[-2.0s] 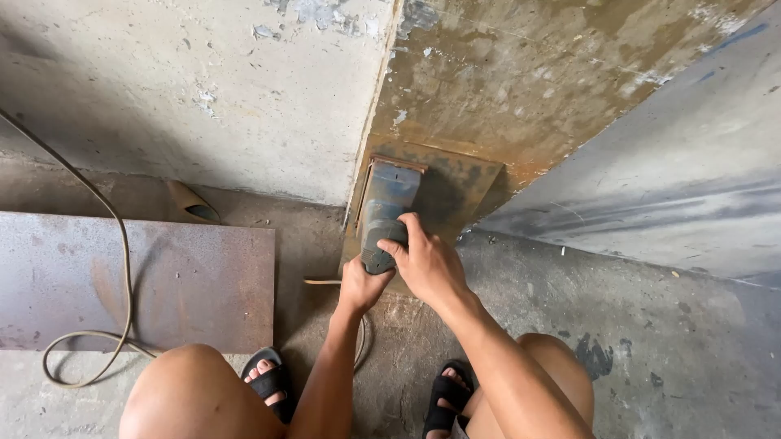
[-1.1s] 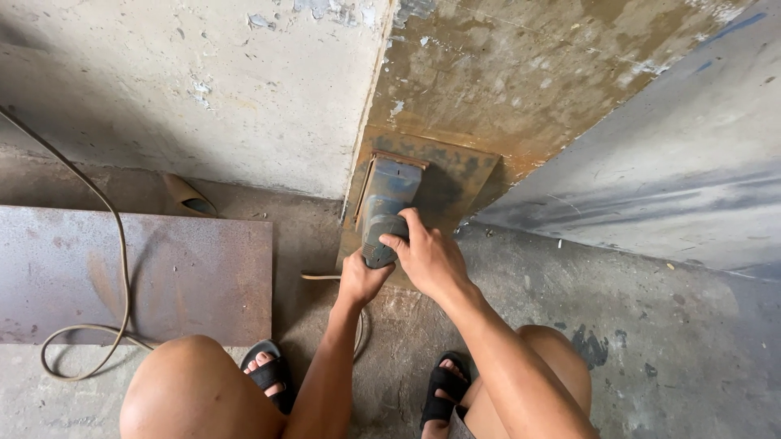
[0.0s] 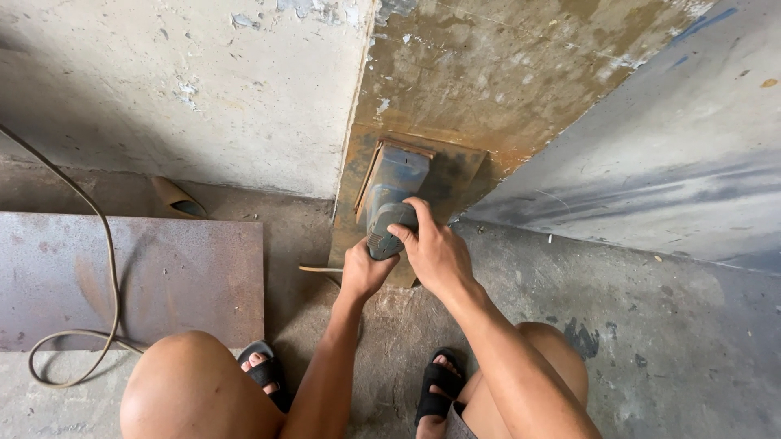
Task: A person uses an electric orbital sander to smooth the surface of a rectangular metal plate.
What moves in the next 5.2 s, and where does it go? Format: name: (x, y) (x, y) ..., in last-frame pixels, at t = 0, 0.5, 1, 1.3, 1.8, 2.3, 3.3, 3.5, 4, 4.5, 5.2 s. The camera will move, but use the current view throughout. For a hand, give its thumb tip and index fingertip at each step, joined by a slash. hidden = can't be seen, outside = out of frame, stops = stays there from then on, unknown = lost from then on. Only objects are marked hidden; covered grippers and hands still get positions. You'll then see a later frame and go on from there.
blue-grey electric orbital sander: (393, 199) (395, 211) (394, 200) (396, 210) (396, 199) (399, 211) (403, 206) (401, 209) (408, 203) stops
left hand: (397, 259)/(385, 252) (398, 268)/(387, 262) (401, 260)/(390, 255) (400, 268)/(389, 263) (403, 258)/(393, 253) (406, 268)/(393, 262) (412, 265)/(399, 259) (409, 266)/(395, 262) (417, 264)/(401, 257) (416, 265)/(402, 260) (422, 264)/(407, 256)
right hand: (393, 224)/(403, 205) (392, 235)/(404, 220) (393, 224)/(406, 202) (392, 235)/(402, 219) (396, 226)/(408, 197) (399, 234)/(408, 217) (403, 229)/(415, 215) (400, 233)/(410, 220) (412, 229)/(425, 217) (414, 232)/(431, 218) (417, 230)/(441, 211)

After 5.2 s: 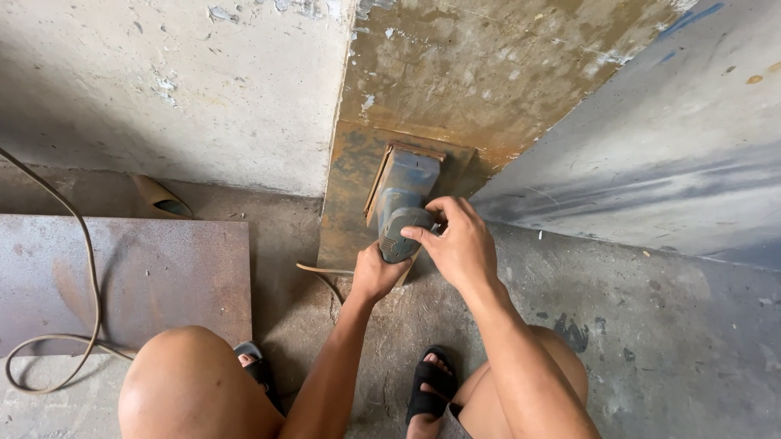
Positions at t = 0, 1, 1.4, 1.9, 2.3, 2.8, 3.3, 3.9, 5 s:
blue-grey electric orbital sander: (402, 201) (405, 206) (404, 206) (408, 204) (421, 202) (430, 202) (444, 198) (451, 206) (451, 213)
left hand: (411, 262)/(396, 254) (415, 266)/(397, 258) (414, 264)/(398, 258) (418, 265)/(402, 259) (430, 262)/(415, 253) (437, 262)/(420, 254) (447, 260)/(430, 251) (453, 264)/(438, 252) (456, 271)/(441, 261)
right hand: (405, 229)/(429, 209) (409, 233)/(435, 213) (405, 230)/(428, 218) (410, 230)/(430, 215) (426, 224)/(446, 203) (439, 225)/(455, 204) (458, 222)/(472, 201) (465, 231)/(476, 209) (465, 239)/(474, 215)

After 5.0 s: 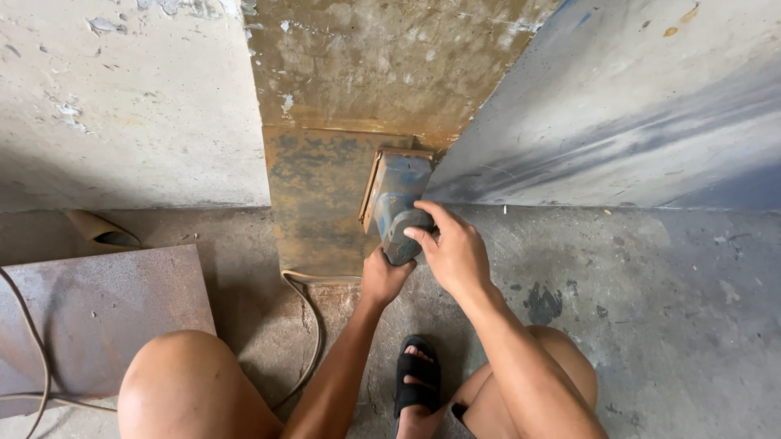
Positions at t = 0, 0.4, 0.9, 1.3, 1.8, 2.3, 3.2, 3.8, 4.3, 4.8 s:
blue-grey electric orbital sander: (399, 206) (387, 207) (376, 204) (373, 202) (374, 199) (378, 199) (394, 199) (386, 197) (361, 199) (347, 200)
left hand: (415, 263)/(401, 255) (405, 265)/(390, 258) (400, 262)/(386, 258) (394, 262)/(379, 256) (395, 260)/(381, 254) (397, 259)/(385, 253) (410, 260)/(396, 254) (402, 260)/(388, 256) (382, 261)/(369, 260) (368, 260)/(359, 266)
right hand: (410, 232)/(417, 206) (397, 231)/(403, 209) (379, 228)/(389, 201) (378, 224)/(388, 198) (380, 218)/(390, 193) (385, 214)/(394, 189) (403, 212)/(414, 190) (394, 209)/(403, 189) (365, 211)/(373, 185) (348, 211)/(355, 184)

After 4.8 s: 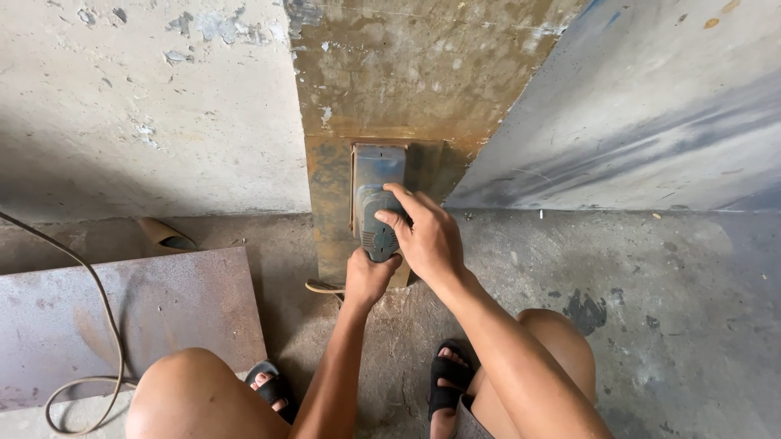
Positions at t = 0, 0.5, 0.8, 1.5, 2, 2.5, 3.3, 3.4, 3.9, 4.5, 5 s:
blue-grey electric orbital sander: (378, 201) (392, 197) (405, 197) (426, 198) (434, 196) (410, 197) (387, 197) (385, 197) (369, 198) (349, 200) (338, 199)
left hand: (399, 259)/(390, 265) (412, 257)/(402, 264) (422, 255)/(414, 258) (443, 257)/(431, 258) (447, 257)/(437, 255) (425, 257)/(416, 256) (406, 258)/(399, 257) (405, 258)/(397, 258) (392, 259)/(385, 261) (374, 260)/(365, 262) (362, 258)/(355, 266)
right hand: (379, 211)/(385, 185) (395, 204)/(400, 180) (410, 204)/(416, 180) (436, 200)/(441, 179) (446, 202)/(451, 181) (417, 201)/(422, 180) (388, 202)/(394, 180) (384, 202)/(390, 180) (366, 206)/(373, 183) (343, 211)/(348, 188) (330, 211)/(337, 187)

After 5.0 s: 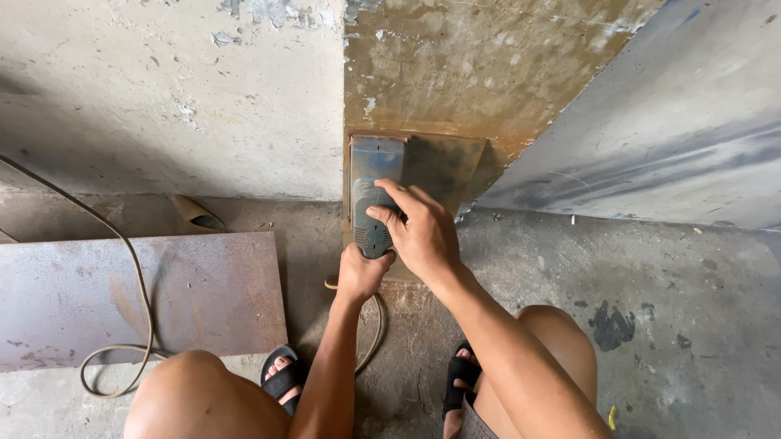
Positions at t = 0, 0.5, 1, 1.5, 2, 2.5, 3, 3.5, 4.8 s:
blue-grey electric orbital sander: (375, 195) (400, 198) (420, 198) (441, 200) (468, 205) (502, 230) (452, 210) (445, 206) (454, 222)
left hand: (392, 255)/(384, 263) (415, 258)/(405, 261) (433, 261)/(423, 262) (451, 263)/(439, 261) (471, 267)/(458, 265) (490, 287)/(477, 279) (459, 269)/(444, 261) (458, 262)/(445, 259) (471, 276)/(456, 266)
right hand: (369, 208)/(378, 184) (397, 210)/(403, 188) (423, 208)/(429, 188) (448, 208)/(456, 189) (479, 217)/(487, 199) (517, 235)/(526, 226) (456, 232)/(475, 210) (442, 228)/(462, 208) (457, 244)/(465, 225)

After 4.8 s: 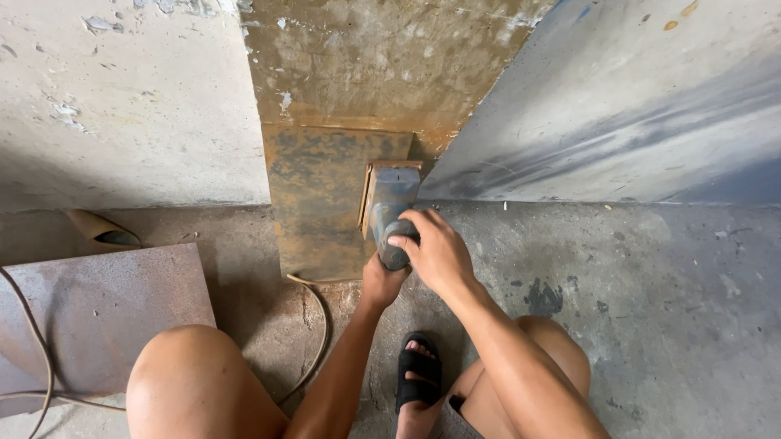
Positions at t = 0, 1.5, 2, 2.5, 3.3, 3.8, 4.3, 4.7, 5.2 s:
blue-grey electric orbital sander: (390, 216) (401, 200) (391, 220) (387, 220) (389, 215) (386, 218) (375, 215) (384, 197) (377, 205)
left hand: (413, 268)/(398, 259) (422, 251)/(406, 242) (414, 268)/(397, 259) (409, 273)/(393, 262) (410, 267)/(394, 259) (402, 271)/(389, 263) (395, 265)/(382, 258) (402, 250)/(388, 242) (399, 257)/(385, 250)
right hand: (393, 239)/(400, 219) (405, 222)/(417, 196) (392, 244)/(399, 225) (387, 242)/(396, 225) (389, 238)/(405, 216) (387, 239)/(405, 230) (371, 238)/(393, 227) (388, 218)/(409, 197) (377, 224)/(394, 199)

